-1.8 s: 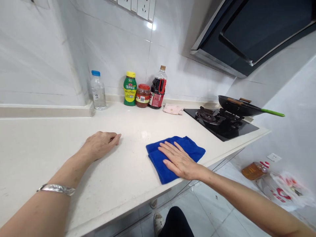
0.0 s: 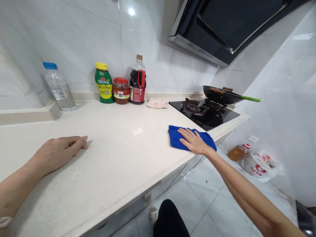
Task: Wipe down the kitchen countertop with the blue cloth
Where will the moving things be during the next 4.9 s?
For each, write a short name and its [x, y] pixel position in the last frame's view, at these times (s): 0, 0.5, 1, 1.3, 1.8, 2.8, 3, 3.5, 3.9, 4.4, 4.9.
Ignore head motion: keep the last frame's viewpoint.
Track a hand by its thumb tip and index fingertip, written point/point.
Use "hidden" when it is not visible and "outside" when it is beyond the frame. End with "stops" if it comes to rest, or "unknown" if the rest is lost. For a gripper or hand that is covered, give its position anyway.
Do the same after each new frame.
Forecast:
blue cloth: [191, 140] [148, 169] [124, 185] [157, 169] [182, 158] [107, 203] [65, 225] hidden outside outside [51, 149]
right hand: [180, 140]/[177, 131] [132, 183]/[132, 156] [113, 222]/[108, 182] [154, 196]/[144, 168] [175, 176]/[168, 157] outside/[70, 204] outside/[12, 234] unknown

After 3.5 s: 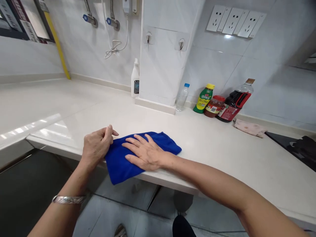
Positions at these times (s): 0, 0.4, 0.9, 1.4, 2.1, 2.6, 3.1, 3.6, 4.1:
blue cloth: [138, 154] [138, 126] [148, 115] [174, 126] [237, 162] [231, 180] [159, 146] [152, 140] [148, 135]
left hand: [112, 127]/[117, 137] [111, 127]/[114, 138] [110, 127]/[113, 138] [106, 128]/[110, 135] [105, 127]/[110, 131] [108, 129]/[113, 134] [109, 129]/[114, 135] [124, 126]/[126, 127] [166, 137]/[155, 126]
right hand: [123, 158]/[122, 145] [124, 126]/[125, 120] [137, 112]/[139, 109] [162, 123]/[163, 118] [220, 158]/[214, 147] [212, 176]/[206, 159] [143, 146]/[146, 135] [194, 134]/[186, 130] [195, 141]/[190, 142]

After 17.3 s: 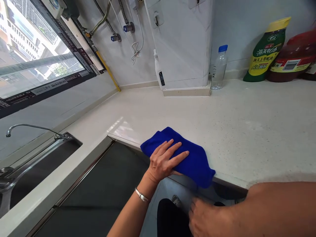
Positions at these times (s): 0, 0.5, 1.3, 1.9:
blue cloth: [178, 155] [136, 140] [131, 138] [192, 150]
left hand: [187, 179]/[187, 152] [142, 157]/[145, 136] [138, 147]/[137, 135] [213, 177]/[207, 143]
right hand: [202, 236]/[204, 235] [195, 232]/[197, 228] [198, 217]/[197, 218] outside

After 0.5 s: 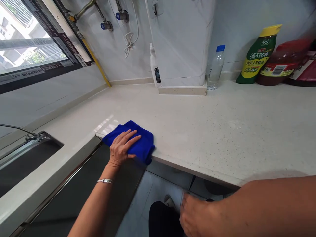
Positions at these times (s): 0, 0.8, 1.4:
blue cloth: [130, 141] [124, 139] [192, 151]
left hand: [137, 160]/[140, 136] [132, 148]/[131, 134] [214, 179]/[207, 143]
right hand: [194, 236]/[196, 233] [198, 221]/[197, 222] outside

